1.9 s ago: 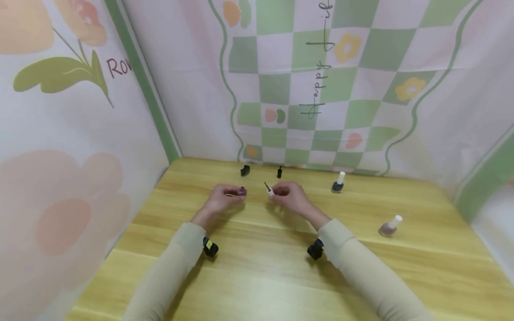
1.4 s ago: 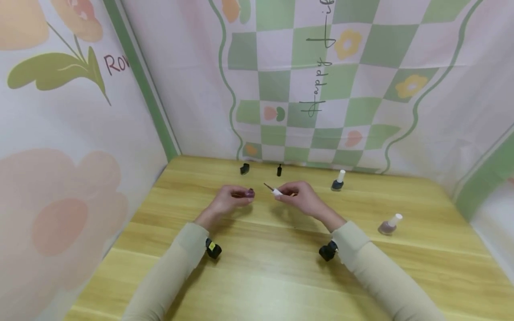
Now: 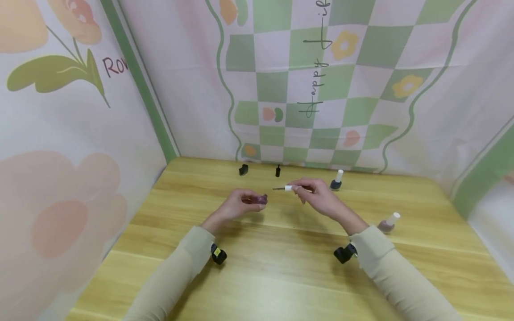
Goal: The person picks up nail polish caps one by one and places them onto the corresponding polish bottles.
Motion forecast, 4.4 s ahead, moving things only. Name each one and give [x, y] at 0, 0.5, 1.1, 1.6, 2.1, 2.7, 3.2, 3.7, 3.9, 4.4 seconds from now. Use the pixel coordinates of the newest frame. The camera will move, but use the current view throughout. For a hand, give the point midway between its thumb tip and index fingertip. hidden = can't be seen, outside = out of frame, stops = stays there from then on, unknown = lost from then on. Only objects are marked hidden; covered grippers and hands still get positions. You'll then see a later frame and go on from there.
purple nail polish bottle: [261, 200] [264, 202] [264, 203] [265, 205] [267, 206] [268, 208] stops
white nail polish brush cap: [291, 188] [290, 190] [288, 192] [288, 193] [287, 196] [285, 198] [284, 200] stops
left hand: [275, 204] [277, 206] [278, 208] [279, 209] [281, 210] [282, 211] stops
right hand: [301, 187] [301, 190] [299, 191] [299, 194] [298, 196] [296, 198] [294, 200] stops

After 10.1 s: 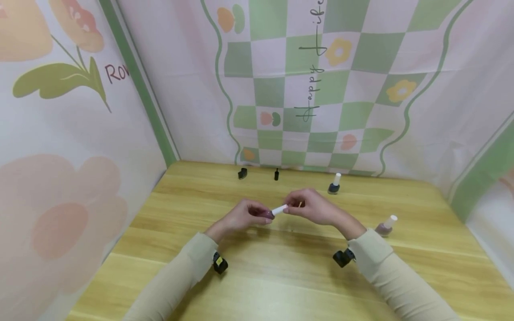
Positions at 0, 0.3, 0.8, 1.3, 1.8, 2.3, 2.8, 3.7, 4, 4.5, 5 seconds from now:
white nail polish brush cap: [279, 210] [279, 212] [280, 210] [279, 211] [280, 210] [279, 213] [280, 211] [278, 210] [276, 208] [271, 204] [268, 204]
right hand: [294, 210] [296, 211] [295, 212] [293, 210] [294, 212] [294, 212] [294, 213] [291, 210] [288, 208] [283, 204] [279, 204]

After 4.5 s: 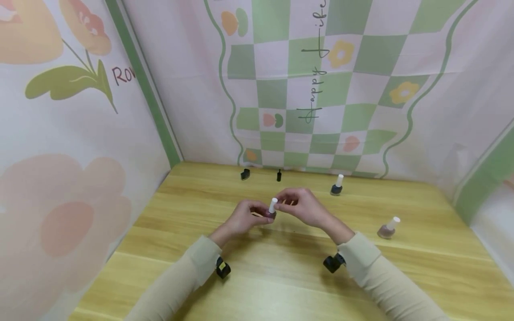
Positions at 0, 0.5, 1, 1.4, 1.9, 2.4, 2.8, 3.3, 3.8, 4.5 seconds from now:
purple nail polish bottle: [271, 214] [268, 214] [257, 210] [247, 206] [235, 201] [223, 200] stops
white nail polish brush cap: [273, 204] [270, 205] [259, 201] [248, 196] [235, 193] [223, 192] stops
left hand: [284, 217] [282, 215] [271, 211] [261, 207] [248, 201] [236, 200] [234, 201] [235, 202] [230, 198] [228, 192]
right hand: [285, 205] [281, 204] [270, 200] [260, 195] [247, 191] [235, 190] [231, 191] [235, 192] [259, 191] [284, 193]

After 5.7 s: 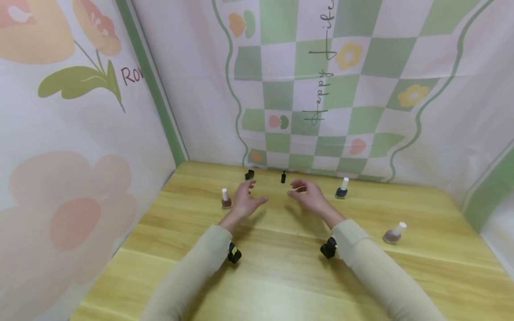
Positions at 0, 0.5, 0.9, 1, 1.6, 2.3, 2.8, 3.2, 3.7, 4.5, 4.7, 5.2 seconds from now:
black nail polish bottle: [250, 175] [250, 175] [250, 175] [250, 175] [250, 174] [250, 175] [251, 176] [251, 176] [262, 182] [274, 189] [275, 191] [276, 195]
black nail polish brush cap: [284, 178] [284, 178] [284, 178] [284, 178] [284, 177] [284, 177] [284, 177] [283, 177] [283, 184] [296, 189] [298, 189] [302, 189]
left hand: [272, 188] [267, 182] [262, 180] [261, 180] [261, 174] [263, 176] [263, 176] [264, 177] [274, 185] [286, 194] [286, 196] [287, 199]
right hand: [301, 188] [298, 183] [297, 180] [296, 179] [295, 178] [294, 177] [294, 177] [293, 176] [293, 185] [306, 192] [308, 191] [313, 189]

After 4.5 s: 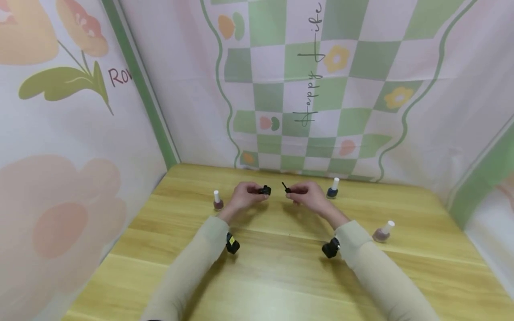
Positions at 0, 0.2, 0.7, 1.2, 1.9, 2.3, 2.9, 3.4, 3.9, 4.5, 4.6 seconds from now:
black nail polish bottle: [266, 190] [267, 192] [268, 196] [271, 200] [272, 202] [273, 204] stops
black nail polish brush cap: [288, 190] [289, 190] [293, 189] [291, 191] [289, 193] [288, 195] [287, 198] [285, 198] stops
left hand: [277, 195] [277, 197] [279, 200] [282, 204] [284, 206] [285, 207] [286, 208] stops

